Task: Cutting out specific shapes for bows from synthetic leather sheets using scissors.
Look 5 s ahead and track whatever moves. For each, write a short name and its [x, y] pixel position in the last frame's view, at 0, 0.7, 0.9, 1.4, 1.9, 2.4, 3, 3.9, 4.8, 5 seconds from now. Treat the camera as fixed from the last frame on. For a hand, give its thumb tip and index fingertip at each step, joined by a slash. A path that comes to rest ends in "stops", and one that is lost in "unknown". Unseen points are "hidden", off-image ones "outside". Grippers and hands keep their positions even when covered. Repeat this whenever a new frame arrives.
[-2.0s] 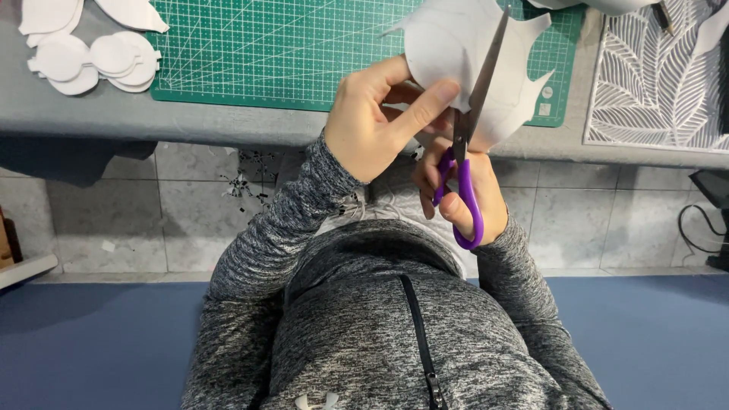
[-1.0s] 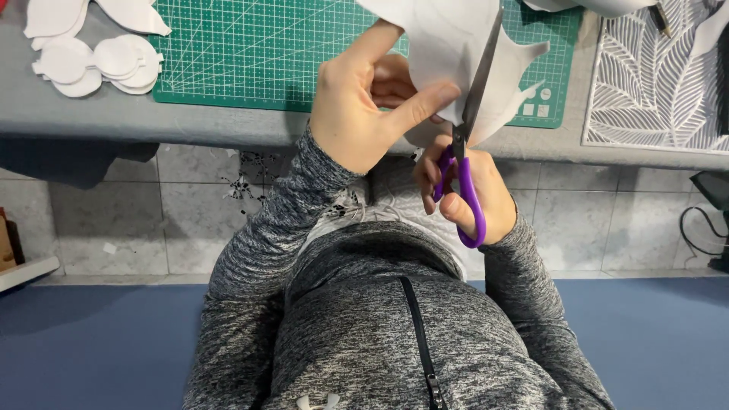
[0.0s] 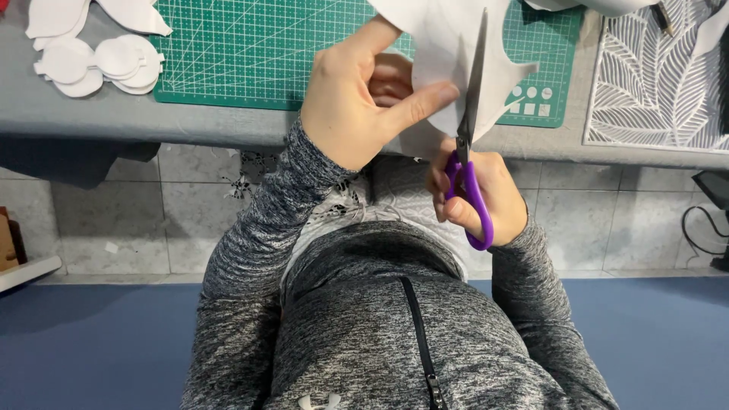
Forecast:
white leather bow cutout: hidden hidden hidden hidden hidden hidden hidden [439, 135] [441, 132] [443, 110]
left hand: [452, 92]/[433, 17] [446, 102]/[433, 17] [443, 87]/outside [454, 98]/[445, 5] [438, 102]/outside [449, 104]/outside [432, 111]/[440, 1] [439, 118]/[459, 6] [434, 122]/[448, 1] [440, 95]/outside
right hand: [450, 210]/[448, 192] [451, 215]/[457, 198] [450, 214]/[456, 197] [460, 213]/[458, 190] [452, 218]/[469, 201] [458, 215]/[462, 192] [450, 223]/[472, 200] [452, 224]/[480, 197] [445, 217]/[463, 193] [436, 212]/[456, 189]

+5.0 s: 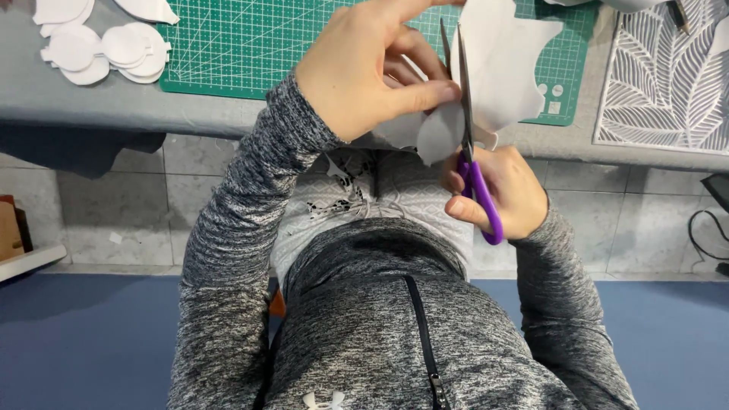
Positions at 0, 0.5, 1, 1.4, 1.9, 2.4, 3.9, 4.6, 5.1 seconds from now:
purple-handled scissors: [468, 154] [461, 177] [466, 186] [467, 187] [465, 166] [458, 160] [485, 116] [481, 130] [476, 130]
white leather bow cutout: [452, 108] [457, 101] [464, 99] [465, 101] [462, 98] [471, 109] [475, 116] [469, 121] [464, 118]
jagged white leather sheet: [501, 71] [503, 63] [507, 68] [506, 68] [507, 64] [520, 68] [533, 70] [533, 82] [530, 85]
left hand: [449, 93]/outside [449, 92]/[444, 67] [455, 94]/[447, 86] [456, 94]/[448, 86] [462, 78]/[453, 70] [456, 89]/[457, 56] [470, 82]/[475, 64] [472, 86]/[485, 68] [472, 85]/[481, 65]
right hand: [442, 211]/[462, 188] [433, 204]/[440, 186] [439, 201]/[446, 183] [438, 195]/[447, 186] [434, 195]/[443, 187] [442, 202]/[430, 179] [452, 204]/[437, 175] [466, 209]/[441, 172] [457, 203]/[446, 183]

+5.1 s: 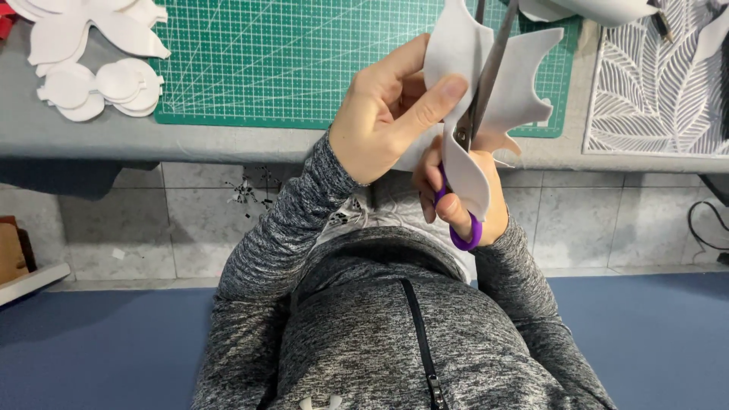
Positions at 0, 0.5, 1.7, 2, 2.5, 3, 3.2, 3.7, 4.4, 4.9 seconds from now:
white leather bow cutout: [451, 123] [439, 121] [433, 128] [433, 128] [431, 131] [427, 136] [428, 139] [429, 141] [429, 138] [439, 131]
jagged white leather sheet: [513, 89] [504, 102] [494, 117] [492, 117] [490, 125] [489, 127] [491, 127] [493, 129] [491, 125] [485, 117]
left hand: [456, 91]/[466, 71] [450, 84]/[445, 91] [448, 92]/[447, 102] [447, 90]/[443, 106] [448, 87]/[452, 101] [449, 92]/[444, 112] [450, 93]/[449, 111] [452, 94]/[453, 109] [451, 88]/[454, 109] [452, 92]/[465, 97]
right hand: [446, 206]/[439, 186] [443, 204]/[433, 179] [444, 209]/[438, 189] [442, 203]/[448, 187] [441, 204]/[449, 187] [443, 205]/[458, 184] [445, 209]/[464, 183] [452, 208]/[458, 183] [443, 197]/[455, 180] [431, 186]/[443, 175]

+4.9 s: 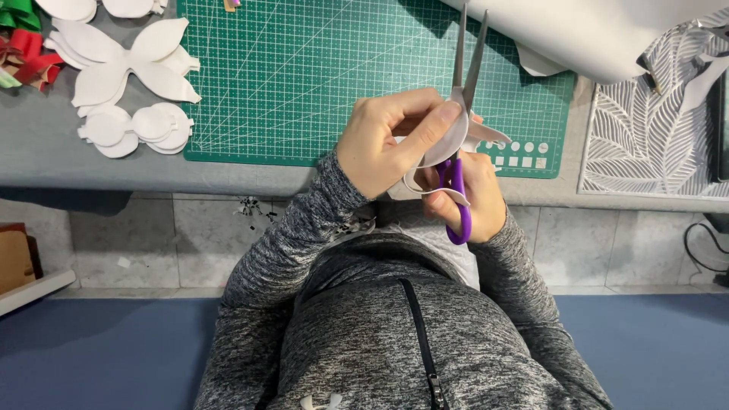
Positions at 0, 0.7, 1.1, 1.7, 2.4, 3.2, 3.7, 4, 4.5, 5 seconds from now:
purple-handled scissors: [456, 157] [498, 127] [541, 141] [566, 132] [593, 154] [592, 146] [520, 112] [507, 106] [475, 205] [456, 171]
white leather bow cutout: [439, 148] [363, 135] [215, 98] [150, 87] stops
jagged white leather sheet: [481, 136] [431, 145] [431, 145] [431, 145] [439, 145] [449, 55] [434, 75] [438, 82] [444, 74] [449, 68]
left hand: [450, 112]/[462, 117] [375, 112]/[378, 114] [215, 89]/[224, 101] [118, 103]/[66, 92] [462, 77]/[481, 75] [442, 25]/[440, 39] [431, 104]/[430, 79] [436, 129]/[425, 72] [443, 117]/[429, 59] [446, 123]/[434, 52]
right hand: [431, 199]/[442, 190] [472, 167]/[465, 157] [519, 167]/[509, 159] [554, 155]/[524, 147] [556, 162]/[549, 169] [546, 161]/[545, 167] [472, 140]/[468, 128] [454, 131]/[459, 129] [455, 249]/[458, 234] [435, 219]/[443, 194]

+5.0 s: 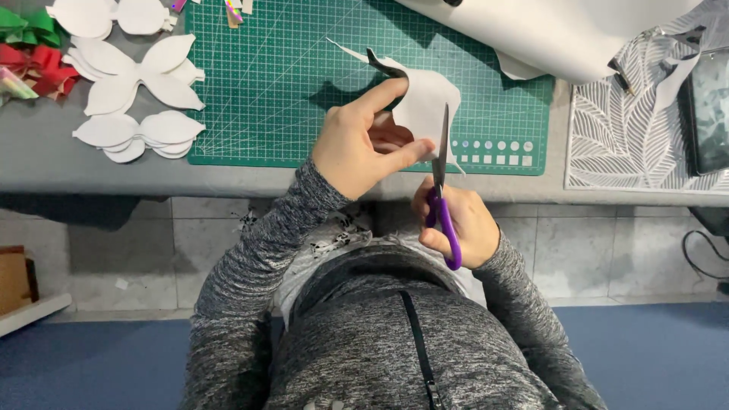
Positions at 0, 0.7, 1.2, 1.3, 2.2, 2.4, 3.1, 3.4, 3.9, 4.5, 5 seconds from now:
jagged white leather sheet: [424, 102] [425, 100] [420, 102] [420, 98] [418, 96] [418, 95] [415, 95] [417, 94] [414, 94] [416, 92] [412, 88]
left hand: [427, 148]/[413, 81] [430, 149]/[416, 78] [427, 143]/[413, 84] [429, 142]/[417, 81] [441, 151]/[419, 63] [439, 152]/[418, 62] [434, 147]/[417, 59] [436, 150]/[421, 57] [432, 153]/[422, 58] [431, 155]/[424, 91] [426, 158]/[416, 93]
right hand: [420, 240]/[429, 213] [417, 236]/[430, 219] [413, 235]/[431, 222] [418, 233]/[432, 221] [426, 234]/[424, 218] [430, 235]/[428, 223] [427, 236]/[430, 227] [432, 234]/[430, 222] [432, 239]/[438, 232] [433, 239]/[438, 226] [437, 242]/[447, 233]

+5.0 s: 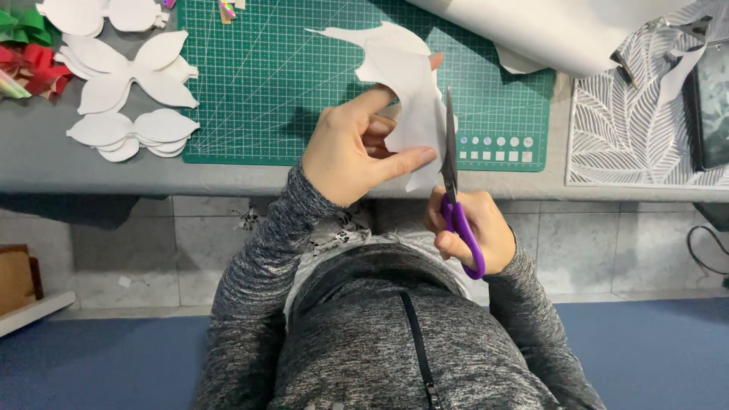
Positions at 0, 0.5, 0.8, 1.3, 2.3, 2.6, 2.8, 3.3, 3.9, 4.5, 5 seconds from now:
jagged white leather sheet: [412, 85] [407, 75] [408, 78] [409, 79] [418, 82] [418, 84] [421, 80] [429, 82] [439, 86] [441, 86] [429, 89]
left hand: [426, 156]/[416, 91] [428, 153]/[416, 88] [426, 153]/[419, 89] [424, 157]/[409, 102] [422, 163]/[411, 99] [421, 157]/[408, 108] [422, 159]/[418, 108] [424, 163]/[424, 109] [421, 172]/[437, 111] [423, 175]/[436, 103] [415, 143]/[388, 127]
right hand: [438, 241]/[448, 231] [437, 247]/[441, 227] [438, 246]/[446, 228] [438, 248]/[453, 234] [442, 250]/[454, 231] [444, 252]/[459, 232] [446, 252]/[454, 227] [445, 250]/[465, 227] [448, 250]/[458, 223] stops

